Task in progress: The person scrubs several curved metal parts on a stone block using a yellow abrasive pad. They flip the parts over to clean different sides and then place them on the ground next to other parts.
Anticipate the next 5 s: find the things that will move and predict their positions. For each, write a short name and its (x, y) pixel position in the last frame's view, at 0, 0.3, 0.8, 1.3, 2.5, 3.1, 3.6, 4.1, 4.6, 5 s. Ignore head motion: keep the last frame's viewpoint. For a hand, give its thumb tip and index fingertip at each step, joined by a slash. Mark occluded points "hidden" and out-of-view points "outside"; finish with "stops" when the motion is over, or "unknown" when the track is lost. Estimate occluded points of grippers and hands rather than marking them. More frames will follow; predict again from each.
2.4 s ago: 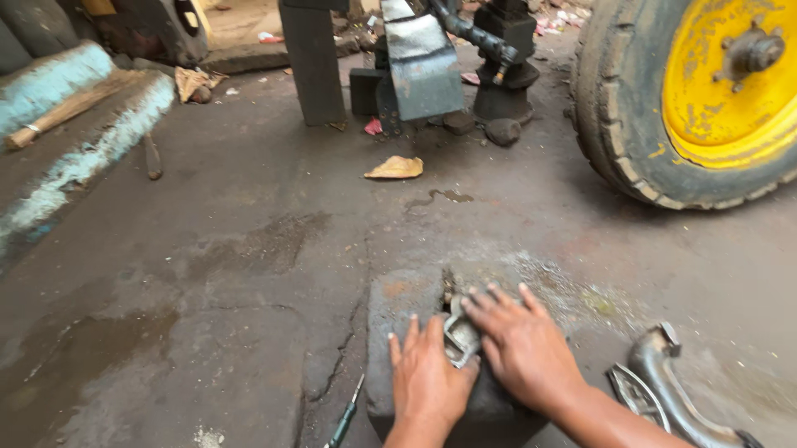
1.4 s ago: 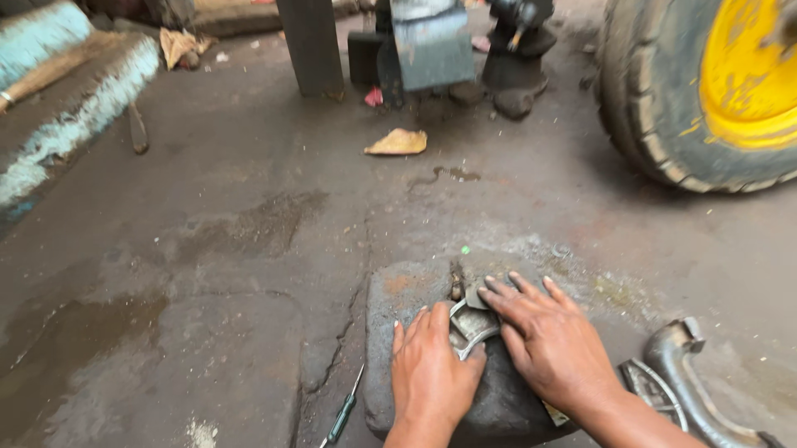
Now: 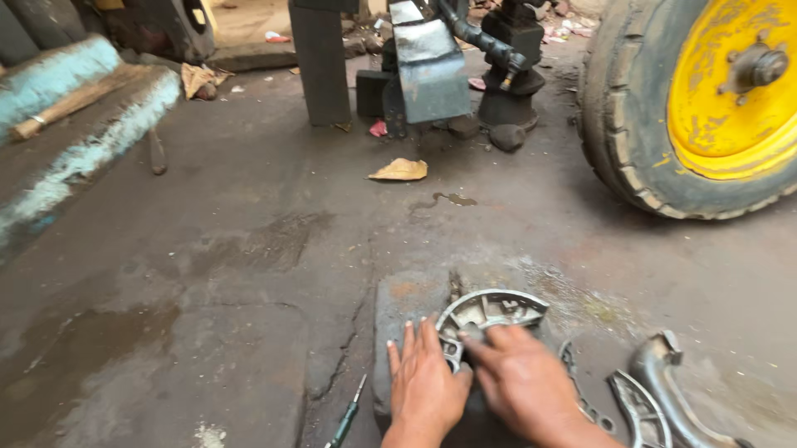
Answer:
curved metal brake shoe: (488, 309) (494, 303) (485, 307) (494, 307) (499, 297) (501, 294) (504, 294) (510, 298) stops
flat yellow scraper blade: (569, 411) (569, 411) (569, 411) (537, 368) (480, 311) (477, 307) (482, 309) stops
left hand: (469, 368)/(428, 312) (469, 371)/(431, 317) (471, 293)/(456, 281) (433, 301)/(439, 289) (480, 351)/(444, 316) (485, 354)/(452, 318) (483, 351)/(455, 325) (486, 356)/(456, 316) stops
right hand: (485, 364)/(468, 327) (489, 366)/(475, 334) (502, 302)/(489, 300) (535, 396)/(561, 355) (481, 319)/(494, 297) (481, 323)/(488, 309) (487, 326)/(492, 312) (488, 328)/(492, 314) (492, 328)/(494, 313) (488, 331)/(486, 319)

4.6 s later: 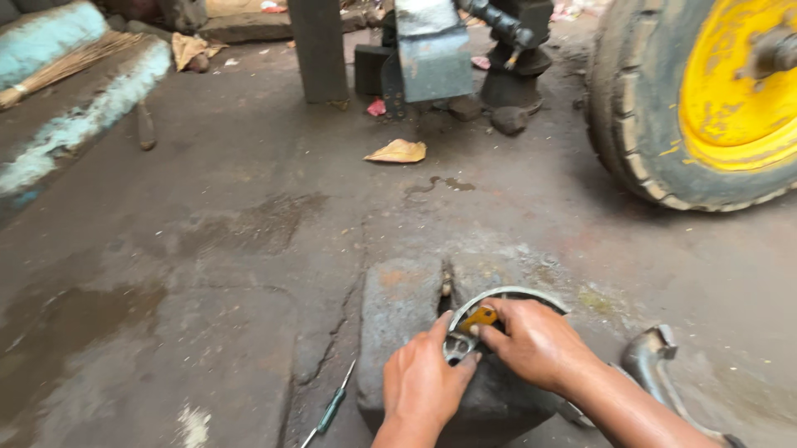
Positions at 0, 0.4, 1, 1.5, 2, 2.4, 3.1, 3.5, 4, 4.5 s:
flat yellow scraper blade: (478, 319) (477, 316) (482, 315) (483, 326) (476, 318) (477, 319) (489, 316) (505, 317) (550, 301) (502, 322)
left hand: (477, 361)/(447, 314) (475, 359)/(447, 317) (481, 360)/(448, 316) (481, 363)/(452, 319) (483, 362)/(454, 320) (481, 362)/(456, 321) (479, 374)/(443, 323) (475, 374)/(442, 328) (473, 371)/(439, 323) (477, 371)/(447, 333)
right hand: (482, 331)/(484, 315) (478, 333)/(476, 320) (481, 329)/(480, 307) (486, 335)/(473, 318) (484, 330)/(481, 322) (481, 333)/(476, 319) (484, 334)/(495, 316) (493, 330)/(510, 325) (534, 307)/(545, 312) (494, 329)/(502, 308)

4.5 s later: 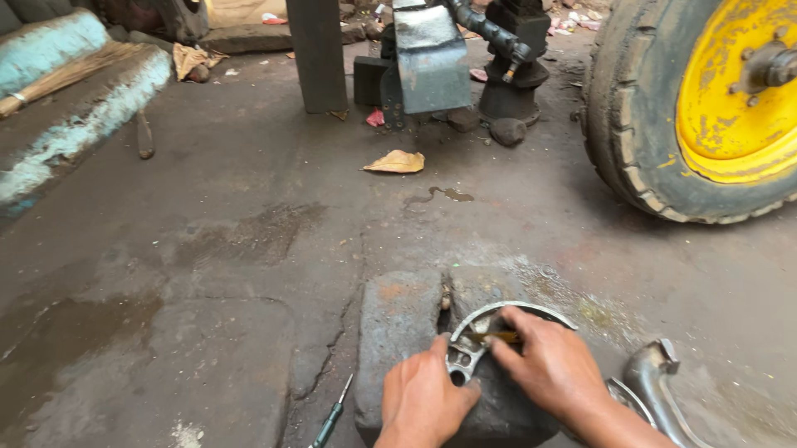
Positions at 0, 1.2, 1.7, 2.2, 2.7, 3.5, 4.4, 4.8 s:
curved metal brake shoe: (498, 319) (500, 317) (497, 305) stops
flat yellow scraper blade: (501, 336) (477, 334) (477, 329) (466, 323) (458, 328) (462, 325) (472, 325) (476, 331)
left hand: (475, 386)/(445, 347) (469, 387)/(439, 335) (458, 365)/(429, 337) (450, 354)/(418, 341) (452, 347)/(420, 344) (454, 352)/(429, 319) (460, 359)/(437, 323) (458, 359)/(436, 321)
right hand: (492, 343)/(501, 322) (491, 359)/(478, 326) (486, 341)/(485, 313) (479, 338)/(468, 310) (470, 342)/(456, 310) (471, 342)/(457, 312) (475, 331)/(477, 306) (478, 339)/(478, 311)

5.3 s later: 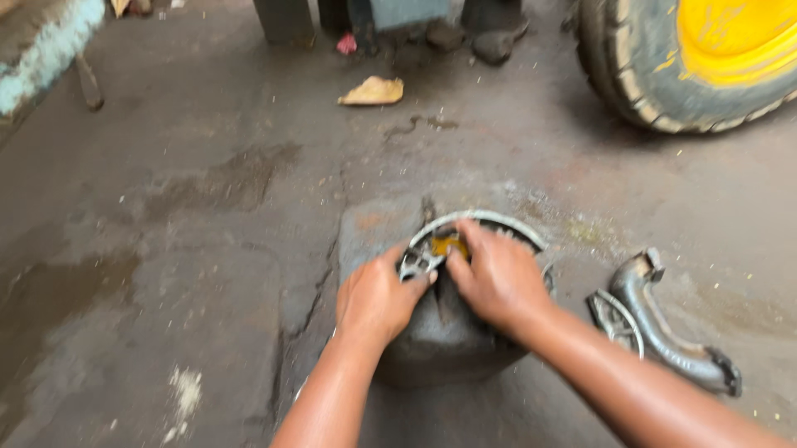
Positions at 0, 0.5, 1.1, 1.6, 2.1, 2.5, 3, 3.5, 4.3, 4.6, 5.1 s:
curved metal brake shoe: (463, 228) (459, 232) (456, 230) (455, 230) (455, 228) (455, 227) (458, 231) (456, 239) (457, 232) (470, 254) (472, 264)
flat yellow scraper blade: (450, 246) (445, 245) (442, 244) (446, 245) (451, 243) (436, 245) (442, 248) (482, 202) (480, 206) (495, 178) (504, 291)
left hand: (433, 278)/(413, 243) (430, 280)/(410, 244) (430, 277)/(410, 241) (432, 278)/(415, 240) (433, 278)/(413, 241) (434, 278)/(414, 241) (434, 281)/(412, 244) (433, 280)/(408, 248) (435, 269)/(406, 266) (416, 250)/(424, 302) (423, 246)/(396, 283)
right hand: (449, 254)/(453, 227) (456, 256)/(450, 232) (452, 248)/(446, 233) (448, 245)/(442, 231) (450, 242)/(444, 228) (452, 250)/(443, 235) (457, 254)/(449, 234) (490, 205)/(483, 190) (486, 198)/(486, 198) (503, 172)/(493, 171) (503, 295)/(497, 258)

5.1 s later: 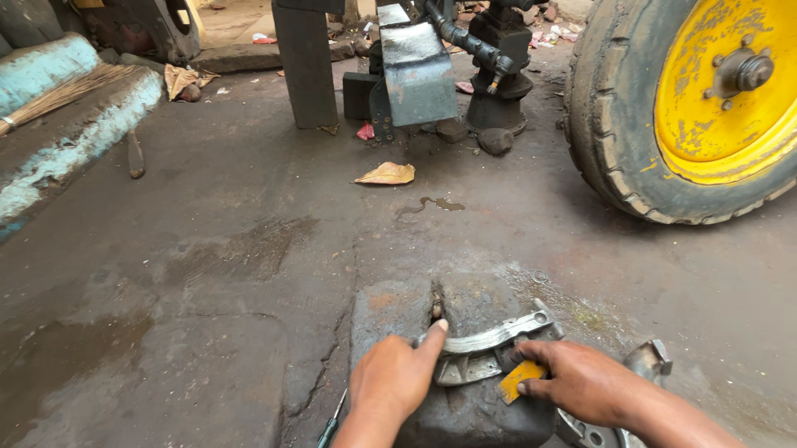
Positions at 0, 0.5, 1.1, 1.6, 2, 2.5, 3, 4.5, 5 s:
curved metal brake shoe: (488, 348) (494, 340) (464, 355) (488, 343) (423, 333) (429, 328) (419, 313) (441, 324) (449, 330)
flat yellow scraper blade: (522, 380) (524, 391) (525, 387) (527, 383) (527, 383) (523, 392) (524, 388) (461, 301) (437, 295)
small gray sandpaper piece: hidden hidden hidden (527, 286) (529, 296) (492, 374) stops
left hand: (440, 328)/(411, 364) (442, 332)/(408, 350) (426, 254)/(460, 279) (486, 391)/(445, 330) (440, 330)/(420, 313) (459, 319)/(428, 313) (457, 293)/(419, 308) (463, 315)/(429, 280) (472, 317)/(442, 287)
right hand: (521, 384)/(513, 343) (528, 376)/(531, 351) (461, 355)/(451, 307) (534, 281)/(526, 274) (520, 306)/(518, 295) (528, 402)/(495, 353) (524, 395)/(532, 352) (448, 308)/(447, 283) (438, 305)/(429, 278)

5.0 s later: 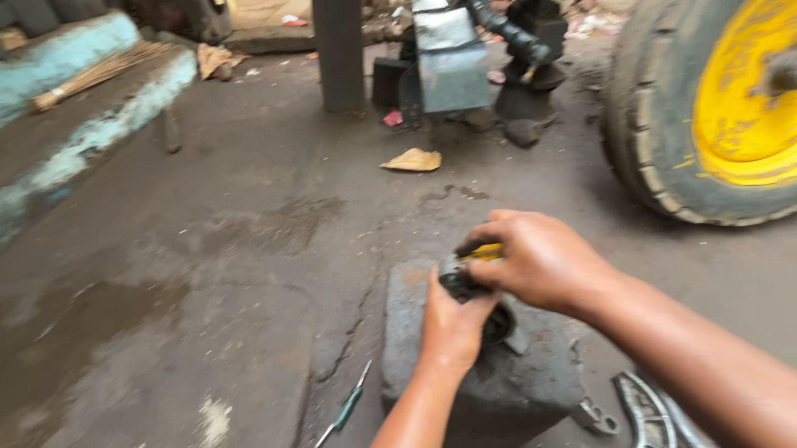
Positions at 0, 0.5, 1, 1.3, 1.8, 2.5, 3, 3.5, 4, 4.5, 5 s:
flat yellow scraper blade: (481, 253) (500, 250) (467, 264) (470, 265) (472, 262) (469, 242) (464, 242) (467, 239) (485, 242) (473, 239) (460, 239)
right hand: (471, 270)/(462, 247) (483, 271)/(481, 252) (456, 283)/(444, 264) (463, 284)/(456, 265) (473, 282)/(456, 265) (459, 266)/(456, 248) (459, 266)/(452, 248) (466, 264)/(458, 244) (477, 267)/(470, 250) (467, 265)/(460, 243) (459, 266)/(449, 249)

